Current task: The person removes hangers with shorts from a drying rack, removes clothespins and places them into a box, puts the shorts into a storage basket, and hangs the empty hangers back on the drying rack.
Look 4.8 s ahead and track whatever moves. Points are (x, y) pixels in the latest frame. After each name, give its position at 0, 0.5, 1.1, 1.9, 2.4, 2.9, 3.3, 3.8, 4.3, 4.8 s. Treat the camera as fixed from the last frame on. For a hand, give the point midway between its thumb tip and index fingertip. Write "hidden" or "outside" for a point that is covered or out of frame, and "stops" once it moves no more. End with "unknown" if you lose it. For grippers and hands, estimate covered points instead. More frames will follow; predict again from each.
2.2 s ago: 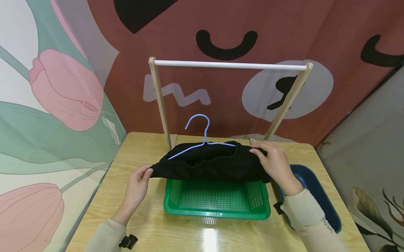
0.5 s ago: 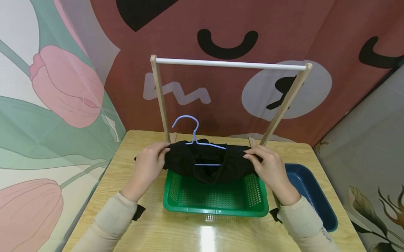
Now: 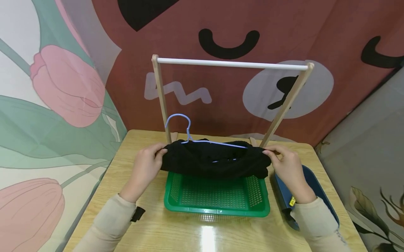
light blue wire hanger: (190, 148) (193, 149) (189, 149) (195, 150) (196, 152) (199, 153) (201, 154) (205, 159) (210, 163) (209, 163)
left hand: (168, 149) (171, 150) (168, 151) (172, 152) (175, 154) (176, 154) (178, 155) (182, 159) (185, 162) (185, 162)
right hand: (266, 151) (279, 149) (283, 151) (264, 169) (253, 180) (253, 179) (247, 176) (249, 162) (245, 164) (244, 166)

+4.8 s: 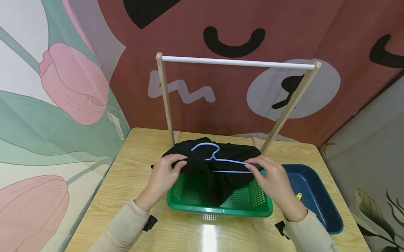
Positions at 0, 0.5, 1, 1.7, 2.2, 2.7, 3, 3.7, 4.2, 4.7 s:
light blue wire hanger: (213, 162) (214, 161) (223, 158) (244, 154) (267, 157) (279, 157) (279, 160) (276, 163) (277, 163) (273, 162)
left hand: (189, 161) (190, 159) (187, 149) (175, 136) (174, 137) (187, 151) (199, 168) (208, 193) (199, 163) (178, 125)
right hand: (248, 166) (250, 163) (256, 161) (278, 161) (301, 165) (312, 169) (313, 171) (309, 175) (309, 175) (306, 174)

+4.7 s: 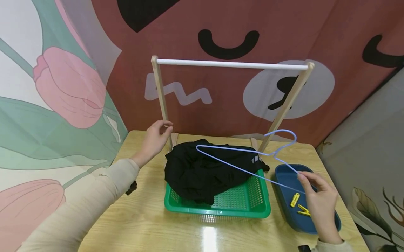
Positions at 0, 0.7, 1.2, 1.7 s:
light blue wire hanger: (270, 162) (270, 164) (265, 161) (254, 152)
left hand: (174, 127) (159, 99) (165, 98) (165, 100)
right hand: (301, 174) (303, 176) (301, 171) (295, 155)

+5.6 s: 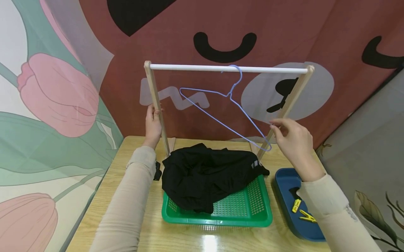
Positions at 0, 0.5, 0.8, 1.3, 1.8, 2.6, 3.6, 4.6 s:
left hand: (160, 105) (160, 105) (160, 105) (160, 105) (158, 113) (153, 144) (161, 187) (166, 197)
right hand: (273, 124) (274, 140) (272, 149) (269, 159) (266, 164) (265, 167) (264, 166) (256, 156)

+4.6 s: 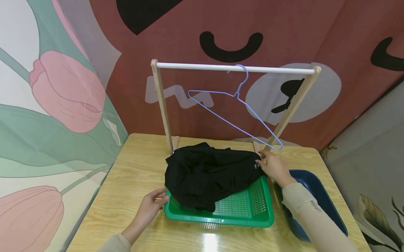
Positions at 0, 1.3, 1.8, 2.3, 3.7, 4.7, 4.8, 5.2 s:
black shorts: (208, 176) (202, 176) (198, 177) (199, 178) stops
right hand: (259, 157) (227, 173) (208, 198) (203, 193) (188, 152) (192, 149) (192, 150) (195, 162)

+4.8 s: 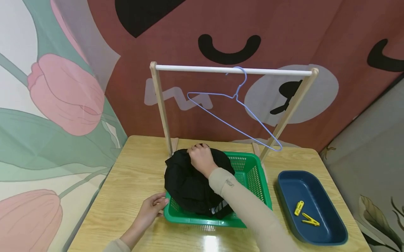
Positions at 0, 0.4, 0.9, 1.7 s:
black shorts: (199, 182) (200, 183) (199, 182) (208, 188)
right hand: (192, 152) (194, 164) (207, 182) (231, 197)

